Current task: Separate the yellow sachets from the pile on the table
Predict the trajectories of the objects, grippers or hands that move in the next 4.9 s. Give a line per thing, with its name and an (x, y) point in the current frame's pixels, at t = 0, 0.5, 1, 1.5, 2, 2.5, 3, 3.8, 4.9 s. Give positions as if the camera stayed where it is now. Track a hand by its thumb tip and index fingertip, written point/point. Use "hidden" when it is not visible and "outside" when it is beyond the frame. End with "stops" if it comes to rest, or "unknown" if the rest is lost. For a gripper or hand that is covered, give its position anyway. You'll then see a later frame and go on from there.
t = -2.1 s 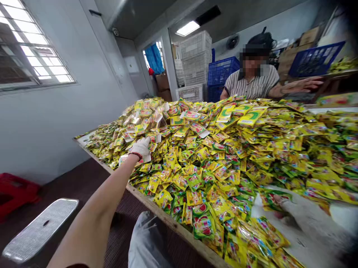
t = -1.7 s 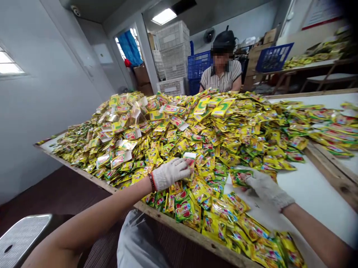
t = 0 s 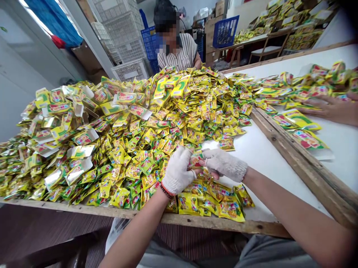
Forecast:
yellow watermelon-print carton: (197, 162) (202, 144) hidden hidden hidden hidden hidden hidden hidden
small bunch of yellow and green sachets: hidden hidden hidden (194, 149) (191, 150) (188, 148) (184, 147) (191, 150) hidden
left hand: (199, 167)/(194, 149) (194, 152)/(188, 148) (199, 138)/(201, 133) (198, 152)/(190, 147) (193, 153)/(183, 147) (192, 153)/(182, 146) (187, 151)/(179, 147) (187, 147)/(184, 154) (104, 158)/(98, 147)
right hand: (199, 164)/(205, 168) (215, 142)/(219, 145) (229, 133)/(226, 135) (216, 144)/(213, 141) (218, 138)/(213, 131) (218, 142)/(215, 139) (211, 148)/(209, 141) (197, 149)/(205, 157) unknown

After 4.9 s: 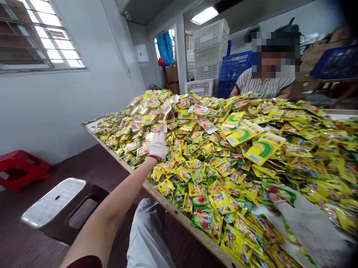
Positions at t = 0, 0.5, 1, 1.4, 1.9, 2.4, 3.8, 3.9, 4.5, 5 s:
small bunch of yellow and green sachets: hidden (261, 208) (297, 207) (293, 204) (287, 199) hidden hidden hidden hidden hidden
yellow watermelon-print carton: (158, 130) (233, 179) (246, 166) (260, 197) (267, 199) (267, 204) hidden hidden hidden hidden
small bunch of yellow sachets: hidden hidden hidden hidden hidden hidden hidden hidden (321, 203) (303, 204)
left hand: (169, 148)/(169, 139) (227, 159)/(221, 160) (253, 185)/(246, 168) (253, 203)/(258, 186) (266, 211)/(264, 195) (252, 205)/(263, 191) (259, 187)/(253, 180) (264, 187)/(258, 179) (284, 196)/(273, 194) (285, 193)/(275, 191)

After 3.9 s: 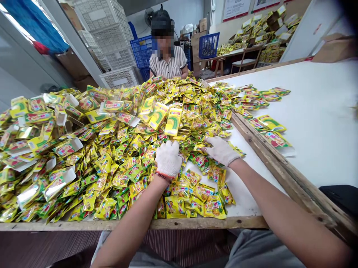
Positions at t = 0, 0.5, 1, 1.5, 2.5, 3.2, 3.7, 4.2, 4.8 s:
small bunch of yellow sachets: hidden (205, 145) (199, 152) (197, 157) (214, 136) (200, 152) (197, 152) (197, 159) (198, 161)
yellow watermelon-print carton: (173, 121) (173, 121) (173, 121) (173, 121) (180, 134) (186, 160) (190, 161) (187, 161) (185, 162)
left hand: (182, 153)/(177, 149) (191, 152)/(186, 155) (189, 151)/(186, 152) (199, 161)/(192, 152) (179, 142)/(182, 138) (185, 166)/(182, 154) (194, 168)/(186, 158) (185, 169)/(185, 155) (180, 169)/(183, 152)
right hand: (202, 147)/(203, 142) (204, 146)/(202, 141) (200, 149)/(198, 148) (197, 151)/(197, 149) (210, 135)/(205, 134) (193, 149)/(194, 150) (194, 145)/(195, 148) (194, 155)/(191, 154) (199, 159)/(193, 156)

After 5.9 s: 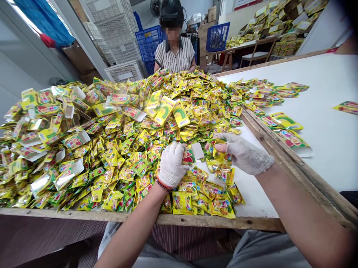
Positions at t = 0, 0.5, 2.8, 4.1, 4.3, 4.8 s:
small bunch of yellow sachets: (217, 147) (220, 145) (207, 159) hidden hidden hidden
yellow watermelon-print carton: (189, 154) (189, 155) (192, 160) (195, 158) (198, 160) (191, 157)
left hand: (183, 162)/(185, 147) (186, 161)/(185, 148) (191, 167)/(189, 156) (190, 165)/(193, 148) (190, 166)/(195, 150) (196, 161)/(183, 137)
right hand: (211, 147)/(208, 144) (215, 138)/(216, 137) (204, 159)/(201, 160) (200, 157)/(204, 162) (203, 162)/(207, 164) (195, 161)/(191, 162)

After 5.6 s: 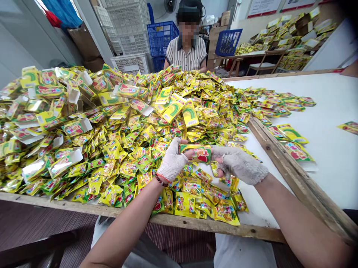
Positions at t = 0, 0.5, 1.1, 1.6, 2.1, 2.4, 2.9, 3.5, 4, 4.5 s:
yellow watermelon-print carton: (196, 153) (197, 155) (196, 148) (203, 161) (197, 165) (196, 166) (197, 166) (196, 165) (213, 140) (195, 145)
left hand: (198, 154)/(189, 145) (199, 153)/(191, 147) (195, 147)/(197, 143) (201, 159)/(208, 149) (192, 151)/(208, 159) (192, 152)/(208, 160) (192, 152)/(208, 158) (192, 152)/(205, 159) (195, 148)/(198, 150) (202, 153)/(199, 147)
right hand: (214, 163)/(202, 156) (207, 157)/(207, 149) (201, 169)/(193, 159) (218, 147)/(214, 141) (215, 164)/(207, 155) (216, 165)/(202, 160) (216, 165)/(205, 161) (213, 166)/(202, 160) (209, 152)/(207, 146) (199, 157)/(201, 161)

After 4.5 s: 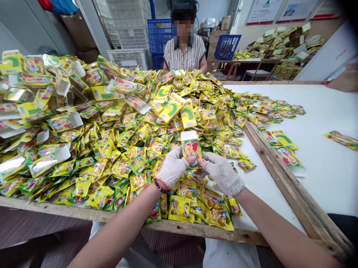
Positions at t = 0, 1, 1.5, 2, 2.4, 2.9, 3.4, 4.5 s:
yellow watermelon-print carton: (191, 147) (344, 141) stops
yellow watermelon-print carton: (188, 115) (188, 115) (188, 115) (188, 115) (188, 115) (201, 123) (206, 148) (200, 156)
small bunch of yellow sachets: hidden (230, 147) (234, 141) (216, 151) (216, 151) (234, 144) (229, 145) (216, 155)
left hand: (199, 156)/(195, 149) (219, 155)/(218, 152) (219, 158)/(219, 157) (214, 149)/(202, 152) (214, 145)/(203, 153) (196, 130)/(196, 124) (205, 160)/(200, 139) (192, 165)/(199, 149)
right hand: (196, 160)/(197, 164) (231, 154)/(233, 149) (238, 141)/(239, 146) (218, 147)/(219, 150) (216, 148)/(211, 148) (232, 142)/(225, 139) (227, 140)/(222, 142) (220, 152)/(219, 155)

